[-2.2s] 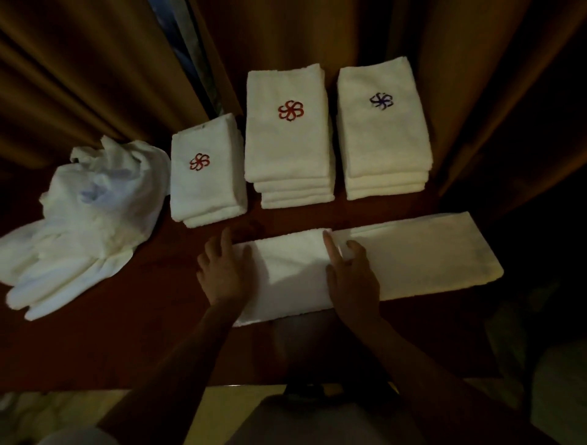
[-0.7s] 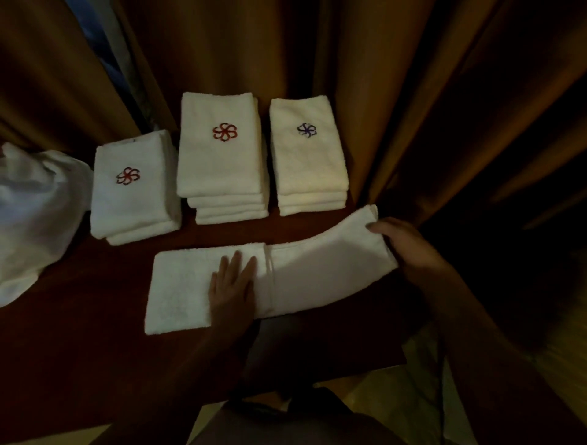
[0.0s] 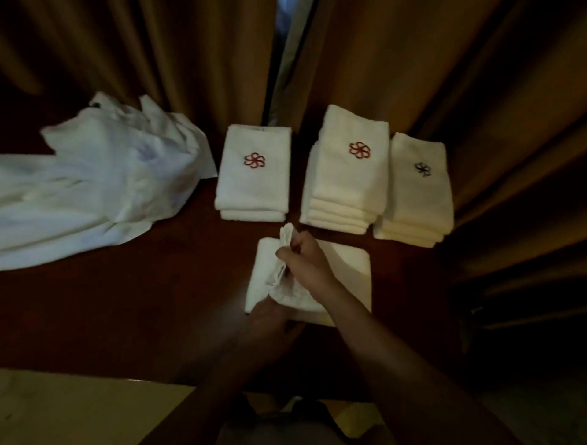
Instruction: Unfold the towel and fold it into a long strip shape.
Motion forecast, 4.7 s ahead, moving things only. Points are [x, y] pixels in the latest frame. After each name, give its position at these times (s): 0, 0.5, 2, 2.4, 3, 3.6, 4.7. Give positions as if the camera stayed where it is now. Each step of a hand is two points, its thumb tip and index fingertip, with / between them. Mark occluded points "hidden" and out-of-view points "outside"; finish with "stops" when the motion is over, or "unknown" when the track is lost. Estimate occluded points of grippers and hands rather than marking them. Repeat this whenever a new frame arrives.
white towel with red flower: [310, 278] [301, 280] [302, 288] [300, 287] [296, 294] [304, 319] [363, 138]
left hand: [301, 322]/[300, 317] [284, 265]/[258, 256] [259, 261]/[250, 271] [257, 257]/[250, 267] [243, 245]/[237, 258] [291, 301]/[281, 299] [347, 97]/[349, 108]
right hand: [279, 249]/[287, 248] [279, 257]/[275, 261] [322, 282]/[324, 263] [317, 288]/[326, 271] [309, 282]/[331, 265] [316, 307]/[316, 317] [397, 120]/[393, 133]

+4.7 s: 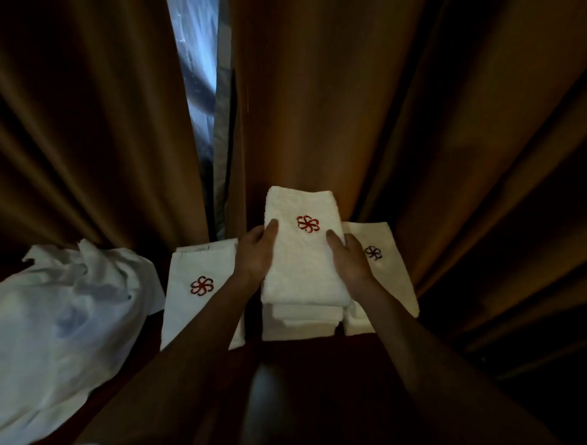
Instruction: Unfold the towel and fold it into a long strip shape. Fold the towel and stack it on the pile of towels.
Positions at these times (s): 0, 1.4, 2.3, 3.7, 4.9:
white towel with red flower: [304, 248] [305, 261] stops
white towel with red flower: [73, 312] [73, 312] [73, 312] [101, 326] [120, 238]
left hand: [276, 220]/[281, 228] [291, 238]/[283, 218] [282, 272]/[271, 264] [2, 374]/outside outside
right hand: [330, 227]/[332, 233] [318, 243]/[324, 224] [313, 276]/[312, 260] [66, 345]/[87, 321] outside

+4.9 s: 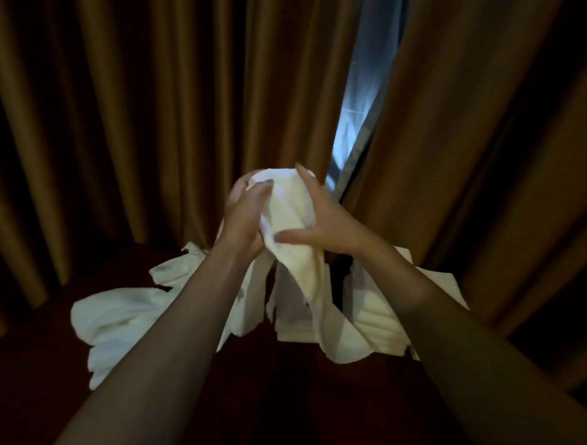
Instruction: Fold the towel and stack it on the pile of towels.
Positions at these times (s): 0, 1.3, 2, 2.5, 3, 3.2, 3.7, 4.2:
white towel with red flower: [286, 234] outside outside outside outside outside outside outside
left hand: [271, 185]/[269, 176] outside outside/[282, 411] outside/[295, 402] [293, 413]/[283, 377] [291, 398]/[280, 384] [268, 411]/[263, 392] [278, 421]/[252, 376]
right hand: [274, 231]/[296, 164] outside outside outside outside/[453, 403] [445, 432]/[444, 409] outside/[477, 442] outside/[495, 437]

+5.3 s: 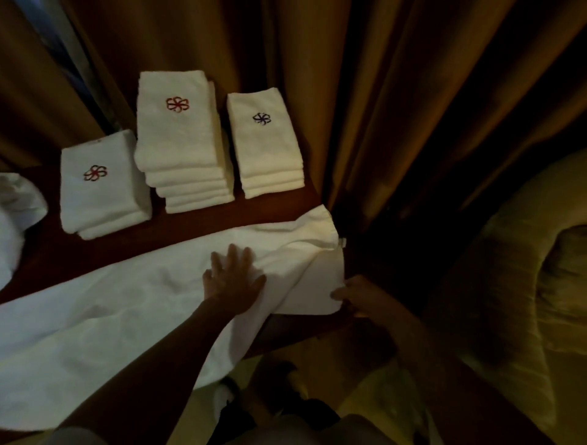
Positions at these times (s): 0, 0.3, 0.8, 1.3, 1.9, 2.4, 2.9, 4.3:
white towel with red flower: [170, 307] [184, 307] [177, 315] [179, 314] [183, 311] [176, 312] [173, 315] [178, 307]
left hand: [265, 277]/[247, 250] [255, 280]/[240, 250] [240, 299]/[217, 266] [238, 298]/[219, 266] [229, 307]/[204, 274] [219, 319]/[195, 285] [218, 320]/[193, 284] [150, 294]/[146, 282]
right hand: [331, 296]/[337, 300] [369, 300]/[377, 292] [308, 292]/[333, 263] [302, 339]/[299, 331] [314, 229]/[322, 231] [308, 226]/[321, 230] [312, 220]/[323, 219] [274, 262]/[272, 254]

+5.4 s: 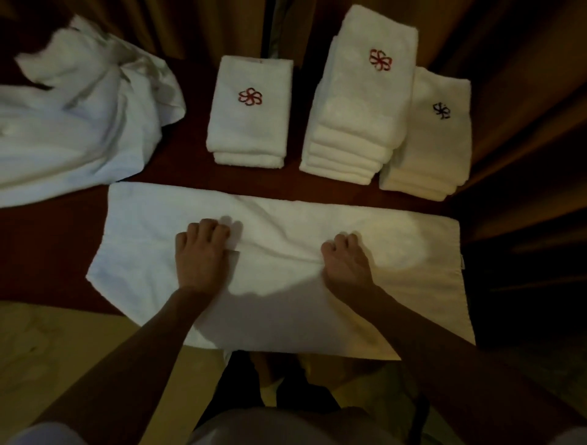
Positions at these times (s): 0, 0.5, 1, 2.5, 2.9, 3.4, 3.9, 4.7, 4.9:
white towel with red flower: [280, 273] [274, 264] [269, 271] [264, 267] [278, 271] [279, 270] [288, 273] [293, 271] [295, 273]
left hand: [219, 250]/[219, 236] [219, 244]/[216, 230] [187, 241]/[186, 231] [101, 264]/[85, 244] [125, 226]/[106, 224] [126, 215]/[118, 222] [126, 228]/[112, 222] [239, 258]/[233, 230] [241, 257]/[233, 229]
right hand: [328, 259]/[328, 244] [289, 228]/[296, 215] [293, 263]/[293, 250] [169, 259]/[176, 236] [216, 250]/[221, 233] [234, 253]/[233, 242] [290, 264]/[289, 249] [391, 262]/[390, 254] [400, 257]/[396, 256]

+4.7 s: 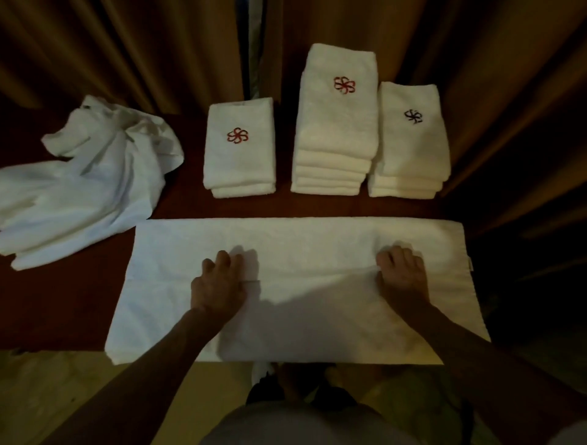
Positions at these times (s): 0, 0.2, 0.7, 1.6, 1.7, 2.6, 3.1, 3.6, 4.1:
white towel with red flower: [298, 287] [299, 288] [302, 289] [299, 290] [296, 289] [294, 287] [298, 288] [285, 290] [279, 289]
left hand: [246, 282]/[237, 256] [248, 280]/[237, 256] [270, 285]/[262, 256] [285, 287]/[287, 259] [284, 293]/[279, 262] [375, 251]/[360, 224] [322, 251]/[313, 229] [243, 249]/[235, 228] [162, 242]/[143, 225]
right hand: [391, 264]/[389, 257] [397, 259]/[394, 258] [424, 278]/[432, 264] [454, 295]/[448, 293] [454, 292]/[450, 294] [421, 249]/[426, 232] [353, 248]/[360, 229] [280, 256]/[289, 235] [281, 257]/[293, 236]

